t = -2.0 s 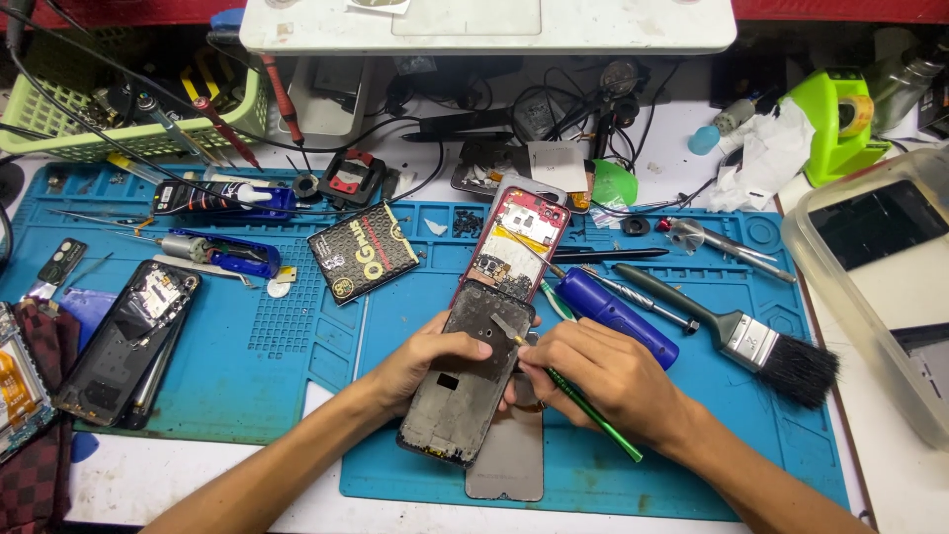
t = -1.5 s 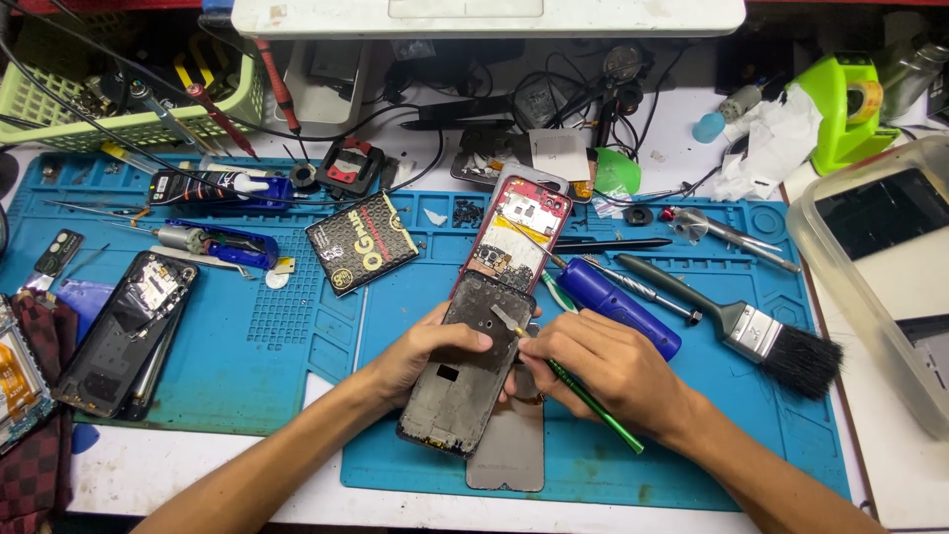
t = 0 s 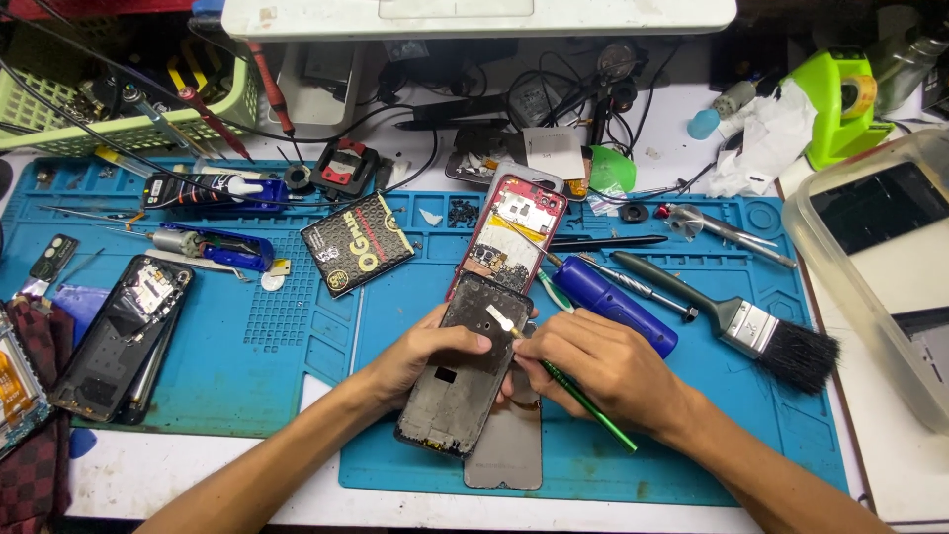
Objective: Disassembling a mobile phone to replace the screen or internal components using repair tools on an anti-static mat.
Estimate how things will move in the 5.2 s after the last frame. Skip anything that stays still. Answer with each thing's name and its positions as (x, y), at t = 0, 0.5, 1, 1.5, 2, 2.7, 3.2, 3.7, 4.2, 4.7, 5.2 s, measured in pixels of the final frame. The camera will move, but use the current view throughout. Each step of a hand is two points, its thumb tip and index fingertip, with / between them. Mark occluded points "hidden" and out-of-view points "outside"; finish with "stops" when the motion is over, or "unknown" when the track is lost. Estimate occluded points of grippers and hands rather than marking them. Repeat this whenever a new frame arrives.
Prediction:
gray metal phone frame: (464, 365) (463, 365) (463, 364) (463, 364) (464, 364) (465, 366) (465, 371) (457, 384) (458, 402) (455, 382) (454, 387)
green-handled craft knife: (575, 392) (575, 393) (574, 395) (574, 395) (573, 394) (578, 387) (585, 380) (585, 386) (597, 384) (588, 383) (588, 382)
left hand: (506, 345)/(509, 323) (507, 348)/(513, 325) (507, 350)/(512, 325) (511, 353)/(513, 328) (510, 350)/(512, 325) (514, 357)/(513, 322) (504, 352)/(514, 336) (501, 362)/(527, 350) (489, 391)/(513, 397) (500, 364)/(522, 341) (496, 372)/(519, 344)
right hand: (524, 358)/(522, 357) (524, 358)/(522, 359) (523, 358)/(520, 360) (523, 358)/(520, 360) (525, 359)/(523, 357) (526, 349)/(527, 355) (528, 341)/(526, 339) (522, 348)/(524, 351) (529, 370)/(531, 357) (525, 344)/(539, 354) (526, 343)/(542, 353)

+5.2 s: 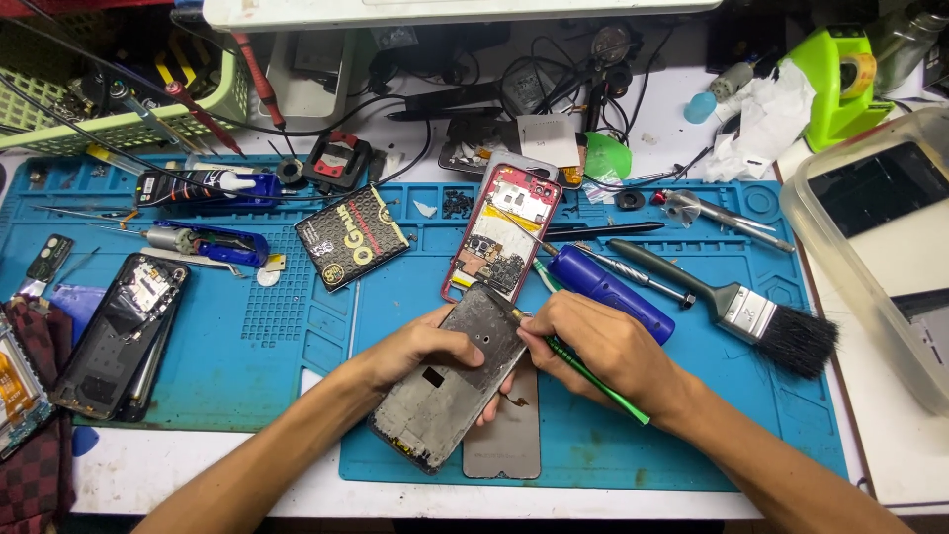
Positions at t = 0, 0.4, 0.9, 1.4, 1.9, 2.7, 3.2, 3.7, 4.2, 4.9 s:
green-handled craft knife: (583, 369) (582, 369) (577, 367) (582, 365) (598, 353) (591, 363) (603, 360) (605, 353) (598, 367) (584, 370)
left hand: (491, 361)/(515, 333) (484, 368)/(517, 352) (488, 364)/(519, 333) (476, 383)/(516, 355) (477, 381)/(509, 373) (490, 394)/(515, 365) (511, 401)/(526, 364) (505, 403)/(520, 369) (476, 378)/(512, 367) (474, 376)/(503, 373)
right hand: (520, 331)/(537, 341) (525, 342)/(532, 339) (517, 332)/(535, 345) (518, 337)/(529, 346) (534, 346)/(528, 328) (522, 337)/(531, 346) (537, 336)/(546, 344) (537, 332)/(548, 335) (539, 347)/(539, 333) (527, 349)/(537, 347)

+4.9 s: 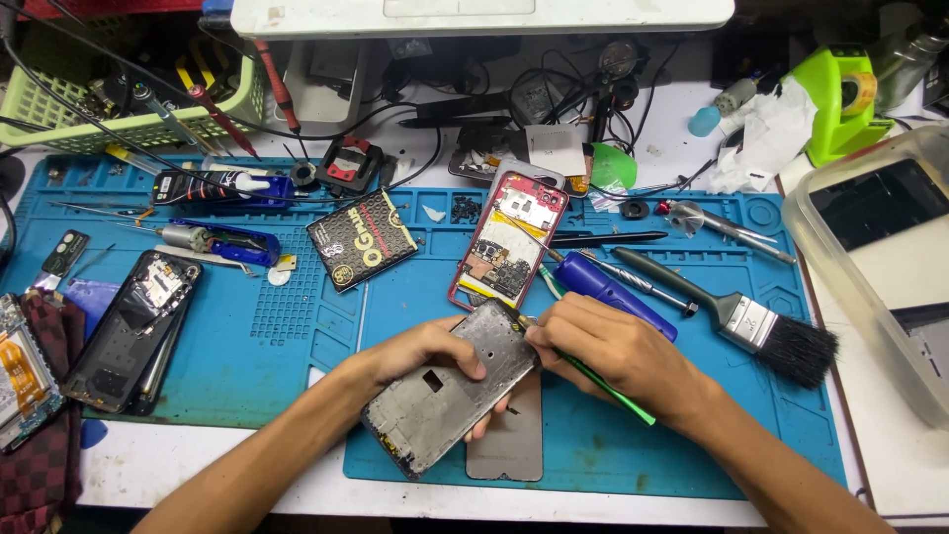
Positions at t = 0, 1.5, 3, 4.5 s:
gray metal phone frame: (451, 386) (448, 416) (446, 294) (452, 294)
green-handled craft knife: (589, 372) (596, 348) (579, 377) (590, 356)
left hand: (481, 376)/(509, 374) (471, 415)/(510, 425) (495, 298)/(490, 260) (486, 309)/(503, 261)
right hand: (534, 351)/(543, 349) (525, 340)/(502, 312) (532, 339)/(530, 323) (541, 312)/(537, 317)

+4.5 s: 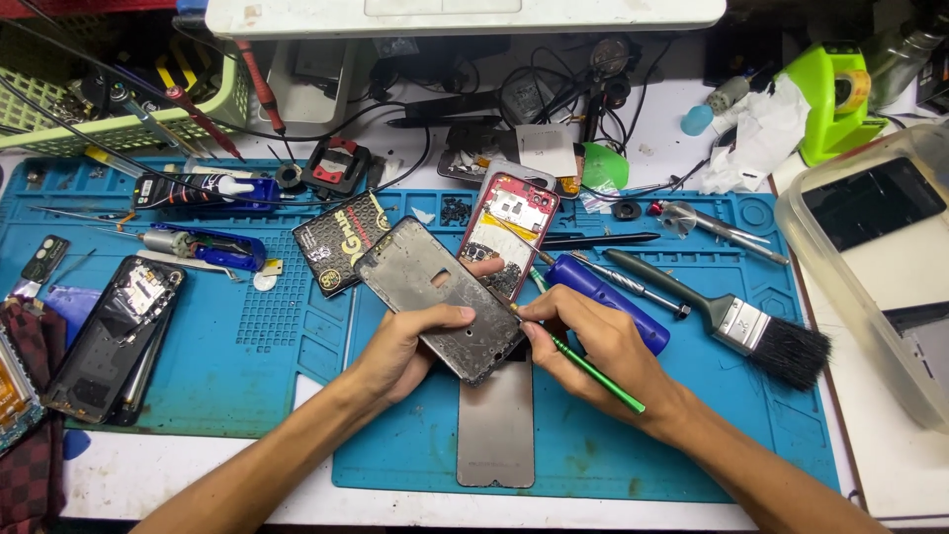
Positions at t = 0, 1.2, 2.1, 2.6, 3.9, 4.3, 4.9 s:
gray metal phone frame: (440, 300) (437, 299) (439, 301) (435, 301) (383, 261) (372, 257) (381, 240)
green-handled craft knife: (581, 363) (591, 367) (586, 382) (580, 378) (546, 393) (535, 383) (535, 383)
blue rotary glue-remover tool: (603, 297) (603, 297) (603, 297) (603, 297) (603, 297) (603, 297) (565, 300)
left hand: (475, 315)/(493, 265) (470, 312)/(483, 259) (470, 308)/(485, 260) (471, 310)/(486, 258) (429, 259)/(424, 210) (402, 271)/(422, 201) (410, 248)/(414, 226)
right hand: (531, 319)/(527, 323) (534, 324)/(538, 335) (528, 334)/(524, 338) (527, 336)/(529, 339) (515, 360)/(514, 366) (554, 318)/(537, 299) (556, 304)/(568, 266)

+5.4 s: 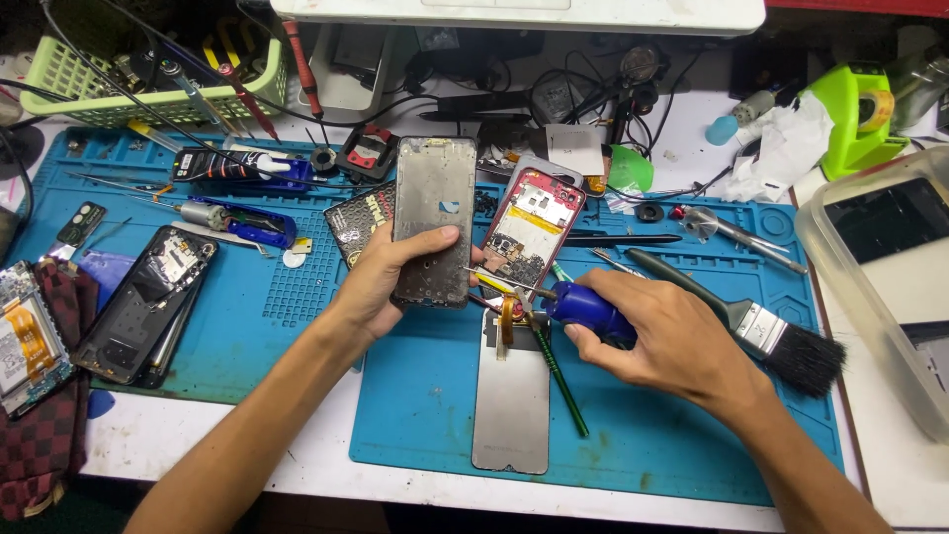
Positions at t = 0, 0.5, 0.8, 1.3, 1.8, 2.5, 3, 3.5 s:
gray metal phone frame: (433, 221) (436, 223) (435, 222) (439, 225) (438, 226) (427, 217) (428, 237) (423, 249)
green-handled craft knife: (555, 369) (555, 369) (555, 369) (555, 369) (555, 369) (555, 369) (555, 369) (542, 320)
blue rotary glue-remover tool: (593, 313) (597, 316) (599, 313) (603, 317) (602, 317) (649, 262) (636, 277) (636, 277)
left hand: (460, 232)/(458, 223) (465, 235)/(456, 226) (463, 236)/(454, 226) (467, 238)/(460, 228) (466, 236)/(460, 226) (433, 212)/(445, 196) (414, 201)/(463, 222) (375, 195)/(469, 215)
right hand: (569, 333)/(572, 291) (568, 342)/(586, 302) (570, 342)/(590, 303) (573, 346)/(587, 307) (575, 344)/(588, 308) (619, 267)/(654, 249) (571, 300)/(591, 245) (554, 333)/(544, 316)

